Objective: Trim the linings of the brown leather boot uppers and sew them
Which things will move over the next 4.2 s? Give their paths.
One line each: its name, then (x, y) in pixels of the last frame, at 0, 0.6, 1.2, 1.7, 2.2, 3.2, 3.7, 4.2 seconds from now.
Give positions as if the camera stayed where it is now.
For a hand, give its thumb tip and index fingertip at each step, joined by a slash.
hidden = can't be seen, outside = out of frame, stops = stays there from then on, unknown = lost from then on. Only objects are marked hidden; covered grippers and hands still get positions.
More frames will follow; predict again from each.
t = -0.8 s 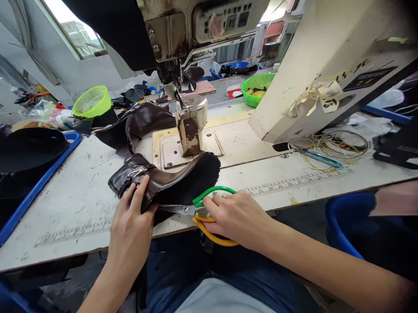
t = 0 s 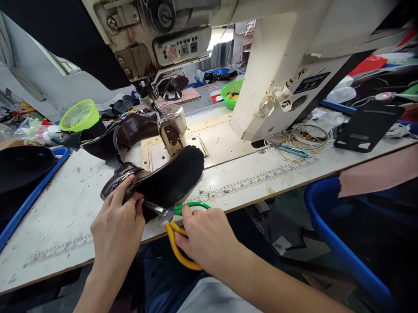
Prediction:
brown leather boot upper with buckle: (155, 181) (156, 184) (143, 183) (140, 201) (151, 202) (144, 197) (121, 205) (114, 195)
scissors with yellow and green handles: (176, 222) (169, 226) (223, 209) (243, 194) (240, 165) (244, 168) stops
left hand: (135, 198)/(139, 200) (137, 197)/(139, 196) (92, 200)/(104, 183) (82, 216)/(95, 200) (117, 222)/(121, 205) (104, 228)/(107, 207) (74, 239)/(65, 222) (90, 215)/(100, 200)
right hand: (180, 228)/(187, 223) (171, 230)/(177, 229) (216, 216)/(219, 212) (223, 196)/(229, 199) (229, 167)/(239, 163) (157, 201)/(153, 203) unknown

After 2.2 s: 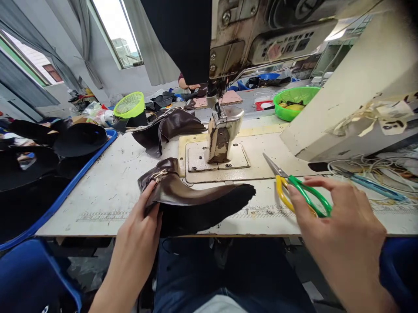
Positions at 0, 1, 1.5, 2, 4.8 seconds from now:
brown leather boot upper with buckle: (189, 200) (186, 194) (160, 194) (154, 183) (143, 193)
left hand: (157, 210)/(162, 195) (146, 212)/(150, 193) (122, 214)/(117, 196) (135, 196)/(141, 184) (181, 204)/(192, 205)
right hand: (291, 189)/(306, 186) (202, 203)/(196, 203) unknown

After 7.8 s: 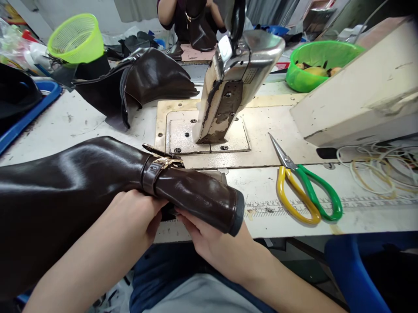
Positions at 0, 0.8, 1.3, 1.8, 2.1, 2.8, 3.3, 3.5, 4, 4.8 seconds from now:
brown leather boot upper with buckle: (101, 187) (99, 186) (97, 187) (95, 185) (94, 188) (80, 221) (77, 195) (80, 200) (94, 185) (92, 184)
small blue thread snips: hidden hidden hidden hidden hidden (233, 200) (203, 217) (206, 214) (197, 213) hidden
left hand: (152, 209)/(171, 208) (151, 207)/(164, 213) (151, 206)/(171, 205) (152, 205)/(171, 203) (158, 208)/(171, 205) (153, 222)/(171, 199) (161, 205)/(171, 198) (160, 209)/(170, 203) (158, 205)/(166, 203) (161, 200)/(166, 200)
right hand: (190, 212)/(173, 208) (186, 210)/(176, 208) (187, 211)/(173, 207) (186, 212)/(174, 208) (202, 206)/(191, 202) (207, 199)/(198, 195) (204, 219)/(196, 207) (197, 216)/(187, 208) (195, 214)/(183, 216) (188, 208)/(178, 203)

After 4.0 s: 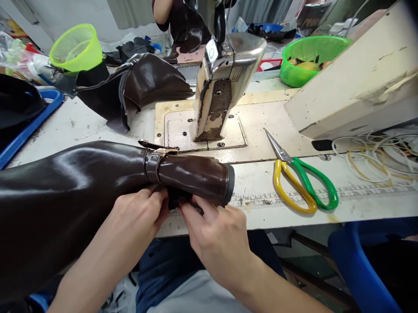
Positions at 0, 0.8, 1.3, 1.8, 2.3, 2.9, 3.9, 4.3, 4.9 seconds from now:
small blue thread snips: (196, 207) hidden hidden (204, 207) (209, 208) (210, 207) hidden hidden hidden
left hand: (158, 201)/(167, 200) (161, 196)/(167, 197) (166, 195)/(170, 194) (157, 204)/(175, 192) (158, 203)/(172, 190) (159, 203)/(174, 193) (165, 202)/(173, 190) (170, 198)/(174, 190) (167, 200)/(174, 189)
right hand: (194, 208)/(183, 210) (187, 202)/(178, 197) (194, 204)/(187, 201) (194, 204)/(189, 202) (195, 203)/(189, 204) (197, 202)/(188, 201) (194, 200)/(187, 197) (194, 200)/(188, 198) (198, 202)/(189, 200)

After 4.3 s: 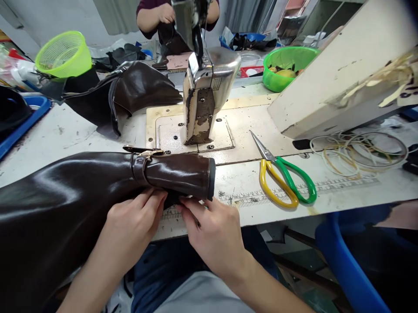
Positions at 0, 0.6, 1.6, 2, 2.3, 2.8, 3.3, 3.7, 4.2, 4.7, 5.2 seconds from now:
small blue thread snips: hidden hidden hidden hidden (201, 228) (179, 212) (178, 215) (172, 224) (175, 216) stops
left hand: (162, 200)/(166, 192) (159, 202)/(166, 192) (160, 201)/(163, 193) (153, 206)/(162, 195) (148, 213)/(164, 201) (151, 208)/(165, 199) (145, 228)/(154, 215) (145, 226)/(155, 216) (147, 219)/(156, 213) (146, 204)/(156, 209) (149, 203)/(154, 210)
right hand: (185, 201)/(179, 200) (189, 202)/(181, 201) (180, 197)/(177, 196) (185, 200)/(179, 195) (188, 218)/(185, 206) (181, 199)/(171, 195) (179, 200)/(172, 206) (172, 199)/(160, 201) (173, 197)/(160, 204) (169, 199)/(158, 203) (172, 197)/(166, 199)

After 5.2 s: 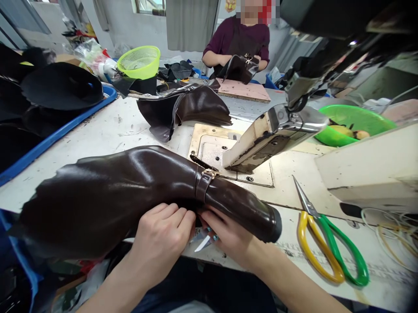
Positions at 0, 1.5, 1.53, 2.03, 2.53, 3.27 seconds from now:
brown leather boot upper with buckle: (140, 191) (141, 190) (141, 190) (137, 187) (136, 182) (180, 312)
small blue thread snips: (208, 237) (205, 246) (205, 245) (229, 264) (209, 247) outside
left hand: (188, 216)/(189, 224) (177, 237)/(193, 223) (176, 236)/(193, 219) (186, 229)/(197, 224) (181, 226)/(193, 222) (165, 262)/(170, 233)
right hand: (208, 217)/(199, 216) (209, 223)/(196, 219) (210, 223)/(196, 219) (242, 246)/(209, 233) (214, 231)/(198, 219) outside/(223, 293)

